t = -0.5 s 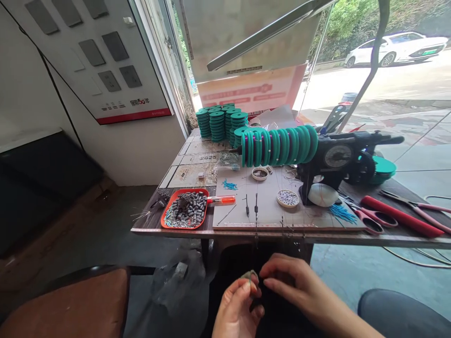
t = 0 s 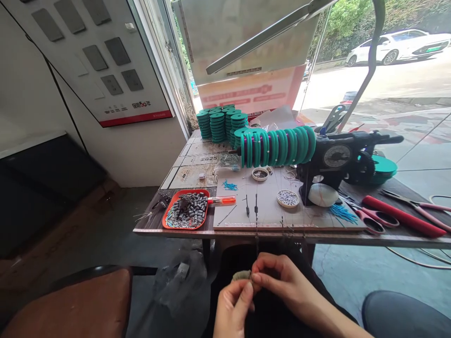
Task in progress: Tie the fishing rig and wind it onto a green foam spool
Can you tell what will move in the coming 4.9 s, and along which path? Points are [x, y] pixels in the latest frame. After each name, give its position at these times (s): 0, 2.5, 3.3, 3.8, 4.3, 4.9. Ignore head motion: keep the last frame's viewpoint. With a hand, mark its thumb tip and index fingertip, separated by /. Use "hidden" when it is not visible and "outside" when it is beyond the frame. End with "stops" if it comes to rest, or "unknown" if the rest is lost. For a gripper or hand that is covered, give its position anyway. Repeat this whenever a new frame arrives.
thin fishing line rig with black beads: [256, 250] hidden [280, 262] [264, 255] [262, 250] [266, 253]
right hand: [251, 275]/[255, 283] [320, 252]/[307, 249] [309, 323]/[283, 297] [290, 278]/[278, 259] [273, 246]/[273, 261] [288, 243]/[287, 254]

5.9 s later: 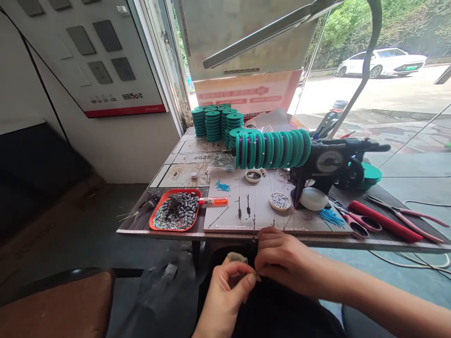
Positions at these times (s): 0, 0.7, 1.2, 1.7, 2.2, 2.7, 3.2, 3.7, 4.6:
thin fishing line rig with black beads: [254, 253] [254, 253] [254, 253] [254, 254] [252, 263] [257, 258] [259, 262] [254, 277] [258, 261]
left hand: [258, 271]/[257, 278] [257, 270]/[258, 281] [260, 273]/[258, 281] [258, 268]/[257, 281] [256, 274]/[258, 276] [266, 275]/[263, 282] [271, 282]/[269, 293] [257, 266]/[255, 281] [250, 266]/[258, 263]
right hand: [258, 264]/[261, 275] [259, 266]/[261, 279] [262, 267]/[262, 280] [257, 268]/[259, 277] [243, 248]/[242, 255] [266, 293]/[255, 288] [295, 308]/[273, 300] [247, 268]/[249, 271] [254, 249]/[251, 254]

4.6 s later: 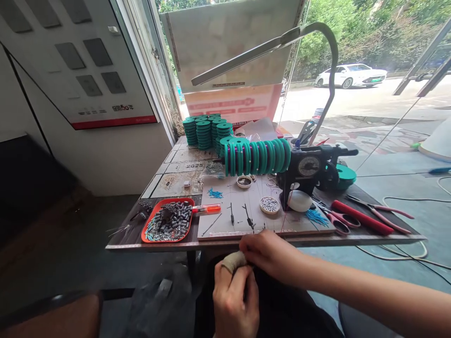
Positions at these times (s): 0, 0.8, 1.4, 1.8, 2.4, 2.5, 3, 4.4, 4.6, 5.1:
thin fishing line rig with black beads: [252, 267] [257, 259] [265, 260] [261, 260] [272, 263] [273, 264] [258, 284] [269, 277] [266, 276] [243, 276]
left hand: [244, 273]/[252, 269] [263, 278]/[261, 286] [270, 279]/[266, 286] [277, 280]/[273, 288] [285, 283]/[282, 286] [283, 283]/[282, 287] [260, 271]/[262, 284] [275, 300]/[269, 303] [275, 299]/[271, 303] [246, 289]/[251, 283]
right hand: [248, 255]/[245, 260] [275, 287]/[269, 284] [264, 293]/[253, 290] [272, 286]/[265, 299] [283, 293]/[283, 308] [289, 301]/[287, 311] [247, 271]/[251, 279] [295, 336]/[271, 314] [303, 335]/[275, 312] [228, 262]/[226, 267]

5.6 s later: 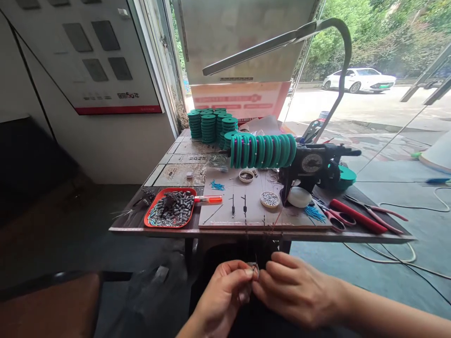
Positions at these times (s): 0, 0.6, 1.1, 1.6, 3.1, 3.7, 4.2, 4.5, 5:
left hand: [254, 269]/[250, 274] [254, 271]/[254, 272] [254, 270]/[252, 270] [264, 277]/[263, 280] [261, 275]/[255, 276] [262, 277]/[264, 284] [245, 271]/[252, 268] [257, 273]/[253, 276] [267, 279]/[262, 284]
right hand: [270, 294]/[254, 280] [265, 278]/[262, 282] [249, 287]/[246, 300] [265, 281]/[266, 289] [268, 295]/[259, 281] [274, 305]/[269, 309] [222, 246]/[219, 247] [271, 291]/[258, 282] [286, 312]/[266, 295]

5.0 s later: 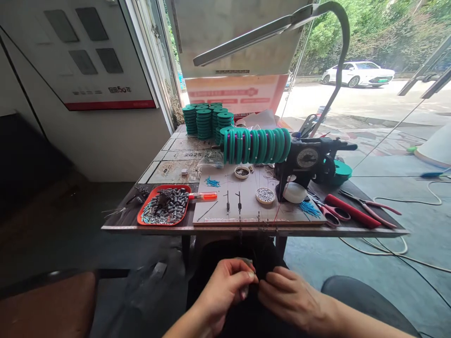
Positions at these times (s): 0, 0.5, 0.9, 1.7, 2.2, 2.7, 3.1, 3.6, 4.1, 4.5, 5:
thin fishing line rig with black beads: [249, 255] [240, 260] [244, 266] [251, 257] [251, 257] [239, 260] [247, 257] [253, 258] [240, 239] [237, 258] [252, 258]
left hand: [260, 276]/[255, 281] [236, 269]/[241, 264] [243, 265]/[244, 276] [254, 274]/[248, 276] [256, 275]/[255, 286] [238, 269]/[237, 263] [250, 272]/[245, 277] [257, 276]/[250, 276] [253, 278]/[253, 274] [235, 267]/[233, 261] [252, 275]/[249, 278]
right hand: [278, 309]/[259, 291] [228, 250]/[226, 253] [233, 251]/[236, 254] [262, 293]/[251, 282] [274, 310]/[271, 317] [217, 250]/[215, 250] [258, 280]/[251, 275] [269, 299]/[255, 282] [243, 278]/[243, 287] [212, 247]/[209, 246] [271, 303]/[254, 287]

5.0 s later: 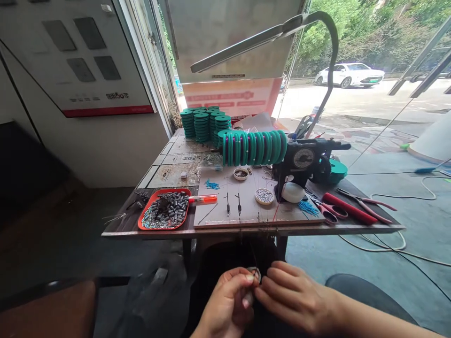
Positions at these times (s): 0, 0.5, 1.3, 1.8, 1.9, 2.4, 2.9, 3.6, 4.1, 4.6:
thin fishing line rig with black beads: [254, 259] [256, 259] [235, 258] [247, 268] [250, 259] [256, 257] [257, 259] [259, 259] [263, 261] [255, 258]
left hand: [255, 276]/[251, 279] [260, 277]/[255, 279] [230, 264]/[234, 262] [249, 269]/[247, 279] [252, 274]/[248, 278] [259, 277]/[254, 277] [261, 276]/[259, 279] [263, 278]/[258, 276] [260, 283]/[268, 287] [264, 280]/[262, 289]
right hand: [274, 302]/[257, 288] [277, 303]/[266, 295] [215, 251]/[211, 249] [238, 257]/[239, 260] [262, 283]/[254, 279] [278, 297]/[262, 289] [256, 298]/[255, 306] [257, 282]/[271, 290] [283, 315]/[291, 330] [260, 271]/[261, 279]

